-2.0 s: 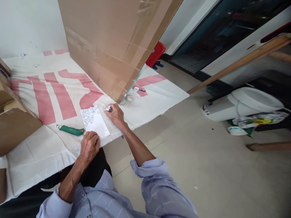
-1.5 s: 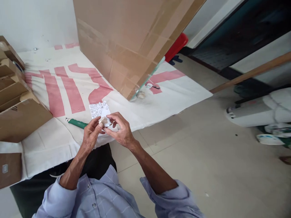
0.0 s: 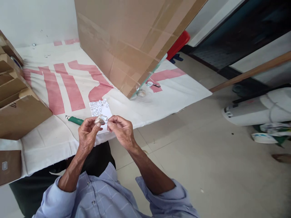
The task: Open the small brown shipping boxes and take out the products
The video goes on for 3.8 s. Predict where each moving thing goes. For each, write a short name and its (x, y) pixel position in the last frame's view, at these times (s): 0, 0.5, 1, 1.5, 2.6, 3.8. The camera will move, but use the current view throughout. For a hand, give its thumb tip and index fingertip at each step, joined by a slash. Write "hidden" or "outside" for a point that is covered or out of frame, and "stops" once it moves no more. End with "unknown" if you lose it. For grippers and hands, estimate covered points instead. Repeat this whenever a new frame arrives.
small clear tape roll: (100, 121) (97, 120) (105, 131) (106, 133) (106, 132) (104, 130)
left hand: (101, 123)/(98, 119) (96, 120)/(95, 119) (102, 134)/(105, 129) (104, 134)/(107, 130) (106, 132)/(107, 132) (103, 131)/(104, 130)
right hand: (105, 122)/(108, 126) (108, 121)/(111, 123) (105, 127)/(109, 127) (104, 128)/(107, 129) (108, 108)/(107, 111) (105, 107)/(105, 111)

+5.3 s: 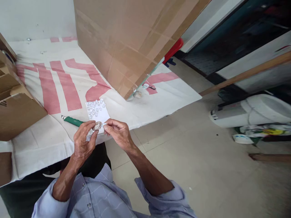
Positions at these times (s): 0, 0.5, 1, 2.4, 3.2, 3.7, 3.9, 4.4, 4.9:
left hand: (97, 130)/(98, 126) (101, 131)/(100, 130) (101, 132)/(100, 131) (97, 129)/(97, 127) (98, 128)/(93, 124) (95, 127)/(92, 122) (96, 128)/(93, 124) (99, 131)/(90, 127) (99, 132)/(90, 129)
right hand: (101, 126)/(104, 130) (108, 109)/(109, 112) (107, 108)/(108, 110) (108, 108)/(106, 111) (100, 128)/(100, 133) (99, 129)/(101, 128) (100, 129)/(100, 128) (100, 129)/(100, 130) (99, 129)/(101, 131)

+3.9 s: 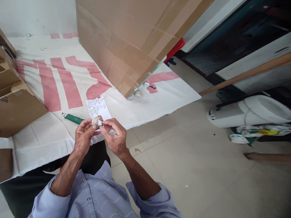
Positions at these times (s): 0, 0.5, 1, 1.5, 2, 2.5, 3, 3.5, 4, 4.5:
small clear tape roll: (97, 122) (97, 123) (97, 124) (97, 125) (97, 125) (100, 129) stops
left hand: (98, 125)/(94, 121) (100, 128)/(91, 125) (101, 129)/(91, 126) (101, 130)/(91, 127) (100, 128)/(91, 127) (103, 133)/(96, 130) stops
right hand: (101, 126)/(101, 126) (101, 126)/(101, 127) (100, 127)/(101, 129) (100, 128)/(102, 129) (102, 127)/(104, 129) (104, 112)/(103, 113) (106, 112)/(104, 115) (106, 112)/(103, 114) (104, 112)/(103, 115) (103, 112)/(101, 114)

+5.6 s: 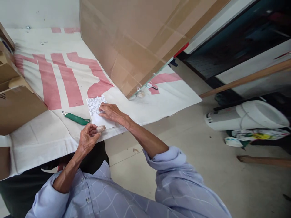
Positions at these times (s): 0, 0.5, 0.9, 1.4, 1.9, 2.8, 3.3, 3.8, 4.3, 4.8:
small clear tape roll: (101, 129) (98, 127) (100, 126) (115, 114) (125, 105) stops
open small brown box: (19, 105) (19, 105) (19, 105) (19, 105) (19, 105) (19, 105) (19, 105) (22, 109) (24, 115) (38, 105)
left hand: (103, 134)/(97, 130) (99, 131)/(94, 127) (100, 130)/(97, 125) (102, 134)/(99, 131) (97, 138)/(101, 130) (102, 144)/(105, 134) (67, 148)/(68, 139) (35, 157)/(34, 149) (31, 149)/(30, 141) (45, 142)/(36, 131)
right hand: (101, 114)/(99, 113) (106, 114)/(103, 116) (101, 129)/(101, 127) unknown

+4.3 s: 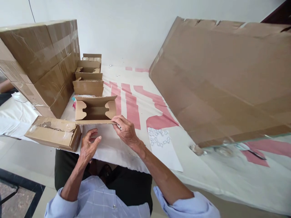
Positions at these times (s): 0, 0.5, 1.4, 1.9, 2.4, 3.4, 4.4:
green utility knife: (134, 135) (134, 135) (134, 135) (128, 133) (128, 134) (132, 133) (127, 118)
open small brown box: (95, 111) (105, 109) (88, 105) (86, 91) (87, 90) (91, 90) (91, 90)
taped small brown box: (54, 132) (54, 132) (54, 132) (54, 132) (54, 132) (99, 143) (106, 136)
left hand: (100, 136)/(98, 131) (107, 137)/(103, 126) (99, 117)/(81, 113) (96, 100)/(81, 98) unknown
right hand: (114, 123)/(109, 123) (120, 109)/(121, 109) (105, 117)/(105, 105) (128, 135)/(127, 131) (128, 136)/(128, 133) (130, 137)/(129, 133) (127, 123)/(126, 124)

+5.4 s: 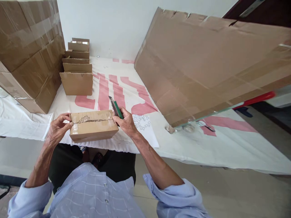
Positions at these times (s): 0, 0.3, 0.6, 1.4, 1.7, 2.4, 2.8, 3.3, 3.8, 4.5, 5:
green utility knife: (116, 109) (117, 109) (118, 109) (98, 122) (107, 113) (120, 118) (121, 127) (120, 111) (117, 109) (114, 107) (116, 106)
taped small brown box: (93, 125) (93, 125) (93, 125) (93, 127) (93, 126) (98, 121) (97, 125) (97, 128) stops
left hand: (74, 123)/(70, 122) (74, 122)/(71, 124) (74, 124)/(74, 123) (77, 133)/(77, 125) (77, 134)/(76, 125) (82, 120)/(81, 114) (87, 114)/(86, 106) (80, 130)/(78, 122) (83, 135)/(75, 126) (81, 135)/(78, 129) (80, 131)/(78, 131)
right hand: (113, 117)/(114, 114) (114, 117)/(114, 113) (114, 117)/(115, 114) (98, 124)/(93, 121) (105, 118)/(103, 116) (116, 121)/(116, 122) (118, 129)/(116, 130) (117, 114)/(117, 116) (114, 111)/(116, 115) stops

